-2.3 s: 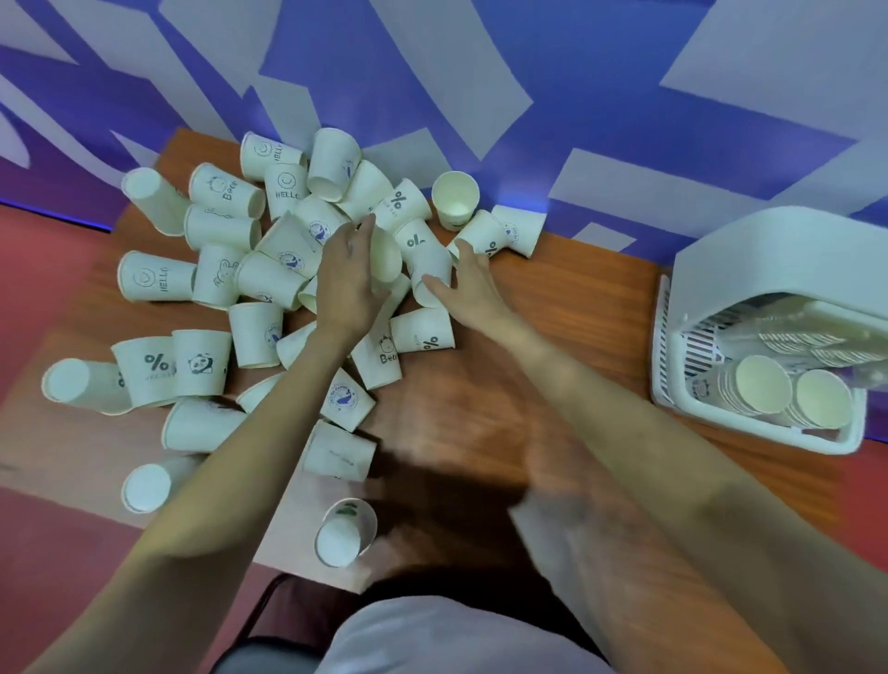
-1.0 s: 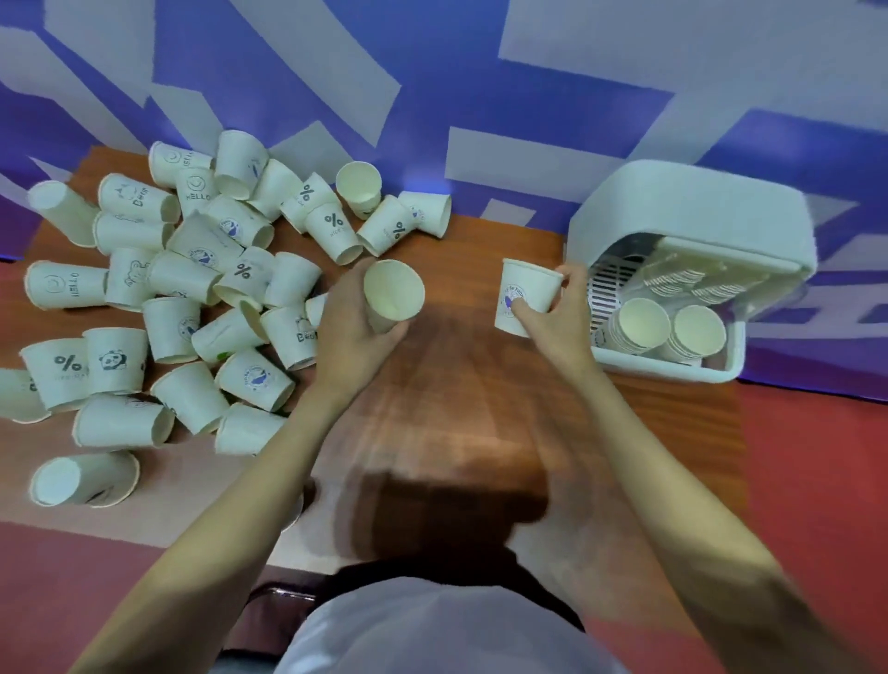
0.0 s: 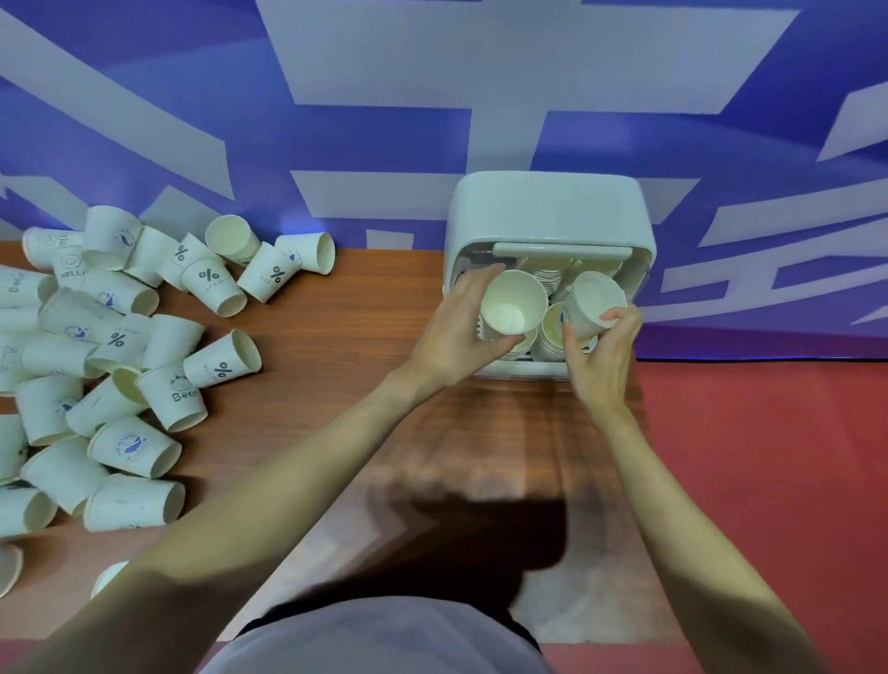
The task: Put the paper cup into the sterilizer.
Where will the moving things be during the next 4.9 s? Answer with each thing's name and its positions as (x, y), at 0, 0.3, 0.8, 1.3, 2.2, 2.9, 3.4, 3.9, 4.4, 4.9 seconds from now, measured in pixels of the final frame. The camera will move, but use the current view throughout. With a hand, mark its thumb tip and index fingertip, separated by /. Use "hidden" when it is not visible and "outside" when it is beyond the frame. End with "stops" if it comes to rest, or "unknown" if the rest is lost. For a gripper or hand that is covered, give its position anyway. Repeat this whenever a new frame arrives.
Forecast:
white paper cup: (512, 303) (524, 309) (512, 330) (512, 330) (512, 330) (512, 330) (512, 330) (512, 330) hidden hidden
paper cup with blue logo: (594, 303) (570, 324) (566, 326) (566, 326) (566, 326) (566, 326) hidden hidden hidden hidden
paper cup with percent sign: (222, 360) (222, 360) (222, 360) (222, 360) (236, 353) (298, 353) (442, 321) (513, 303) (512, 328) (511, 326)
paper cup with blue logo: (307, 252) (307, 252) (307, 252) (307, 252) (304, 250) (368, 282) (579, 303) (576, 319) stops
left hand: (521, 334)/(500, 269) (532, 336)/(516, 273) (511, 382)/(492, 300) (329, 378)/(307, 333) (231, 370)/(225, 320) (296, 382)/(283, 340) (439, 353)/(435, 296) (508, 330)/(503, 266) (507, 371)/(499, 295) (316, 365)/(303, 326)
right hand: (567, 324)/(604, 319) (555, 342)/(582, 317) (554, 370)/(581, 316) (423, 373)/(432, 318) (307, 267)/(323, 259) (381, 296)/(382, 294) (582, 336)/(580, 327) (572, 361)/(566, 333) (563, 355)/(556, 336) (413, 362)/(412, 332)

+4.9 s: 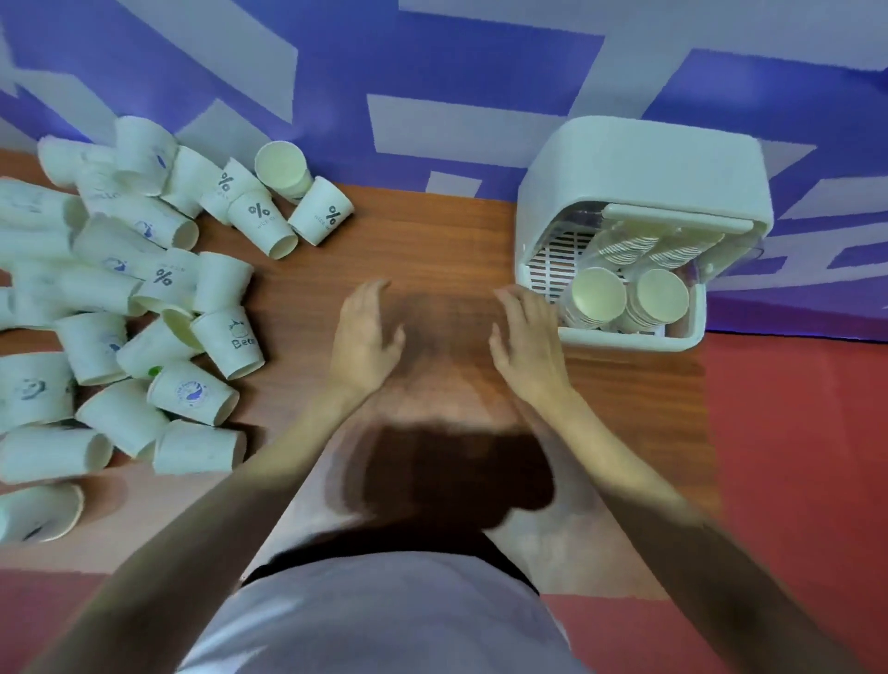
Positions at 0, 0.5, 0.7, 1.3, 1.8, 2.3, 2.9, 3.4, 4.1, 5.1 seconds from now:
paper cup with percent sign: (320, 210) (320, 210) (315, 210) (353, 231) (503, 227) (715, 277) (666, 294) (679, 297) (651, 303) (651, 303)
white paper cup: (222, 282) (222, 282) (225, 268) (248, 270) (363, 265) (582, 276) (638, 279) (610, 299) (592, 299) (592, 299)
paper cup with bear print: (229, 342) (229, 342) (229, 342) (229, 342) (229, 342) (229, 342) (229, 342) (229, 342) (229, 342) (317, 318)
paper cup with blue logo: (193, 393) (193, 393) (193, 393) (193, 393) (193, 393) (193, 393) (193, 393) (193, 393) (193, 393) (228, 389)
left hand: (397, 323)/(384, 280) (210, 304)/(178, 273) (216, 278)/(185, 250) (241, 271)/(226, 267) (358, 292)/(351, 290) (571, 305)/(558, 303) (628, 303)/(615, 299) (583, 316)/(580, 278) (185, 395)/(164, 372) (199, 384)/(200, 371)
right hand: (499, 327)/(499, 294) (327, 259)/(322, 208) (313, 230)/(310, 174) (360, 217)/(357, 197) (517, 256)/(510, 243) (717, 317)/(714, 299) (673, 332)/(651, 313) (650, 326)/(648, 300) (317, 370)/(309, 329) (343, 313)/(340, 308)

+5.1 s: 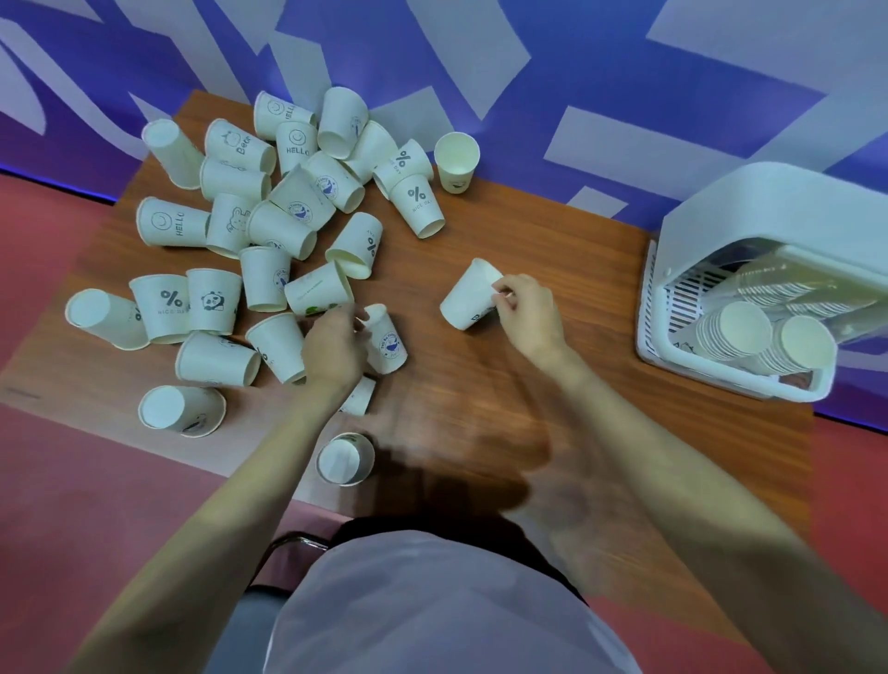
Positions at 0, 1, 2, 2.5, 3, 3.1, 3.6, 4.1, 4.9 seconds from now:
paper cup with bear print: (472, 293) (879, 332) (808, 339) stops
paper cup with blue logo: (382, 339) (822, 302) (752, 324) stops
paper cup with blue logo: (358, 396) (358, 396) (358, 396) (382, 341) (408, 305) (408, 305) (408, 305) (534, 281) (565, 343)
paper cup with green leaves: (346, 459) (346, 459) (346, 459) (346, 459) (340, 462) (338, 460) (446, 365) (582, 363) (611, 402)
left hand: (363, 328)/(363, 317) (794, 320)/(789, 316) (672, 346)/(672, 311) (377, 374)/(367, 355) (279, 391)/(273, 376) (280, 385)/(272, 370) (382, 323)/(374, 303) (530, 277)/(533, 238) (544, 344)/(554, 336)
right hand: (501, 293)/(495, 288) outside (738, 378)/(747, 350) unknown

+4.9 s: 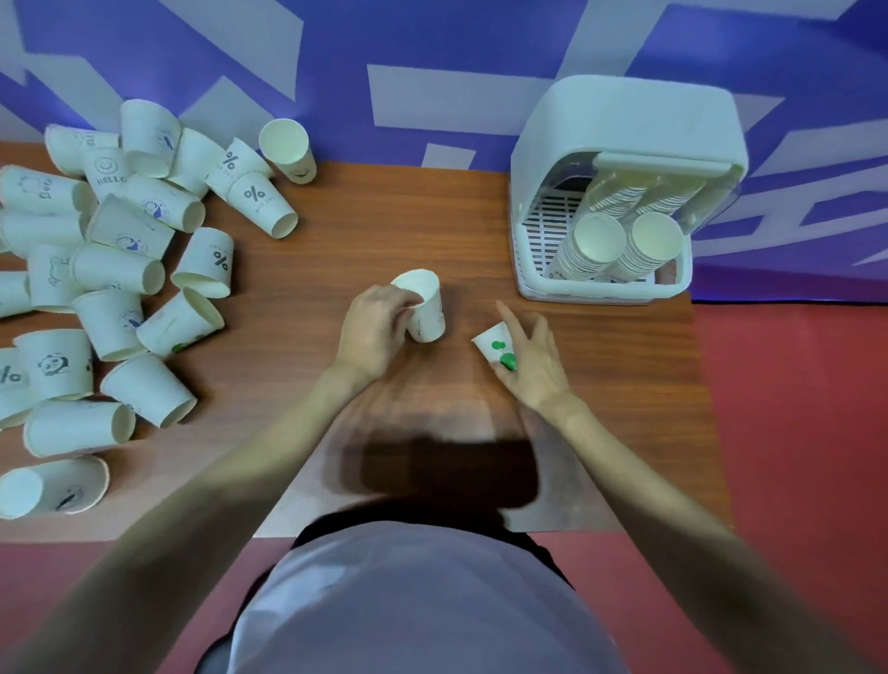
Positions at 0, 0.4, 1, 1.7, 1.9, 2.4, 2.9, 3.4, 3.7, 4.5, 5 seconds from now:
paper cup with blue logo: (420, 304) (463, 330) (635, 199) (605, 233) (601, 235) (601, 235) (601, 235) (601, 235) (601, 235) hidden hidden
paper cup with green leaves: (498, 347) (542, 325) (719, 209) (660, 234) (658, 236) (658, 236) hidden hidden hidden hidden hidden
white paper cup: (78, 427) (78, 427) (78, 427) (78, 427) (78, 427) (78, 427) (116, 414) (145, 419) (176, 423) (514, 246) (617, 210)
paper cup with percent sign: (148, 389) (148, 389) (148, 389) (148, 389) (148, 389) (148, 389) (148, 389) (168, 412) (219, 408) (634, 234) (695, 208)
left hand: (406, 311)/(415, 301) (445, 340)/(454, 330) (627, 227)/(630, 222) (593, 266)/(597, 252) (547, 289)/(553, 263) (274, 374)/(267, 342) (42, 430)/(19, 405) (61, 425)/(45, 408) (101, 428)/(103, 406) (503, 264)/(509, 259) (613, 227)/(613, 230)
right hand: (495, 363)/(504, 306) (550, 329)/(552, 331) (724, 234)/(723, 242) (660, 267)/(660, 247) (632, 288)/(637, 256) (389, 380)/(383, 336) (150, 407)/(112, 356) (161, 404)/(123, 386) (229, 389)/(224, 390) (653, 263)/(652, 259) (692, 238)/(684, 233)

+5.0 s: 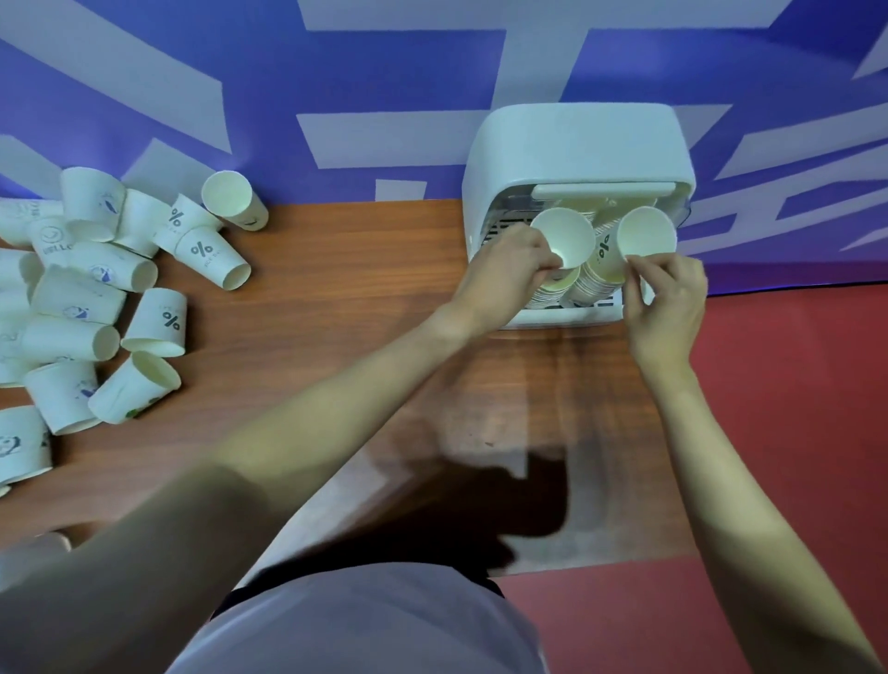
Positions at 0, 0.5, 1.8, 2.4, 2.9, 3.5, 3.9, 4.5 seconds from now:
white paper cup: (562, 240) (550, 267) (552, 268) (552, 268) (552, 268) (552, 268) (552, 268) hidden
paper cup with percent sign: (635, 239) (614, 255) hidden hidden (519, 271) hidden hidden hidden
paper cup with green leaves: (135, 388) (135, 388) (126, 390) (212, 384) (294, 361) (574, 271) (660, 237) (614, 256)
paper cup with percent sign: (157, 322) (157, 322) (157, 322) (157, 322) (212, 327) (465, 264) (575, 233) (553, 260)
left hand: (552, 266)/(555, 266) (536, 289)/(542, 289) (44, 443)/(28, 415) (85, 363)/(89, 352) (158, 331)/(170, 335) (419, 257)/(438, 234) (538, 224)/(547, 225) (542, 288)/(531, 243)
right hand: (638, 268)/(631, 261) (617, 286)/(604, 276) (132, 398)/(133, 362) (217, 370)/(210, 355) (313, 360)/(305, 343) (584, 303)/(582, 291) (669, 272)/(661, 254) (618, 285)/(602, 273)

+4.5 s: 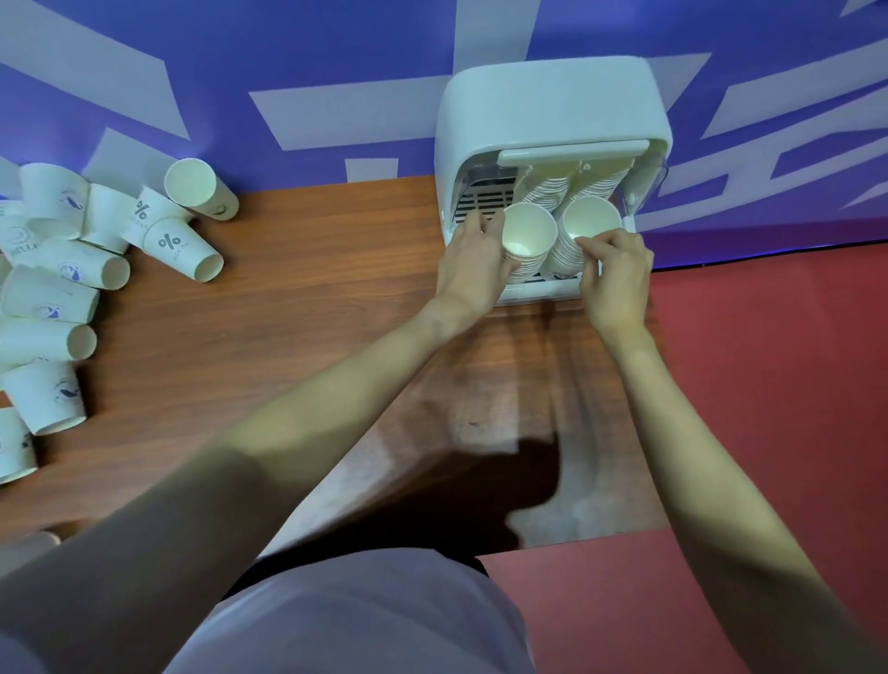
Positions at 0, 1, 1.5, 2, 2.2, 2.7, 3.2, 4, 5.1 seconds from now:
paper cup with blue logo: (46, 396) (46, 396) (57, 379) (115, 407) (146, 408) (302, 331) (500, 190) (527, 231) (526, 233)
paper cup with percent sign: (183, 250) (183, 250) (201, 267) (219, 282) (267, 317) (386, 271) (631, 200) (595, 219) (559, 224)
left hand: (515, 261)/(502, 213) (89, 393)/(59, 378) (21, 399)/(7, 378) (62, 412)/(63, 396) (92, 407)/(98, 400) (275, 350)/(281, 342) (475, 226)/(477, 223) (519, 267)/(519, 242) (197, 312)/(158, 284)
right hand: (595, 253)/(579, 242) (213, 360)/(201, 325) unknown

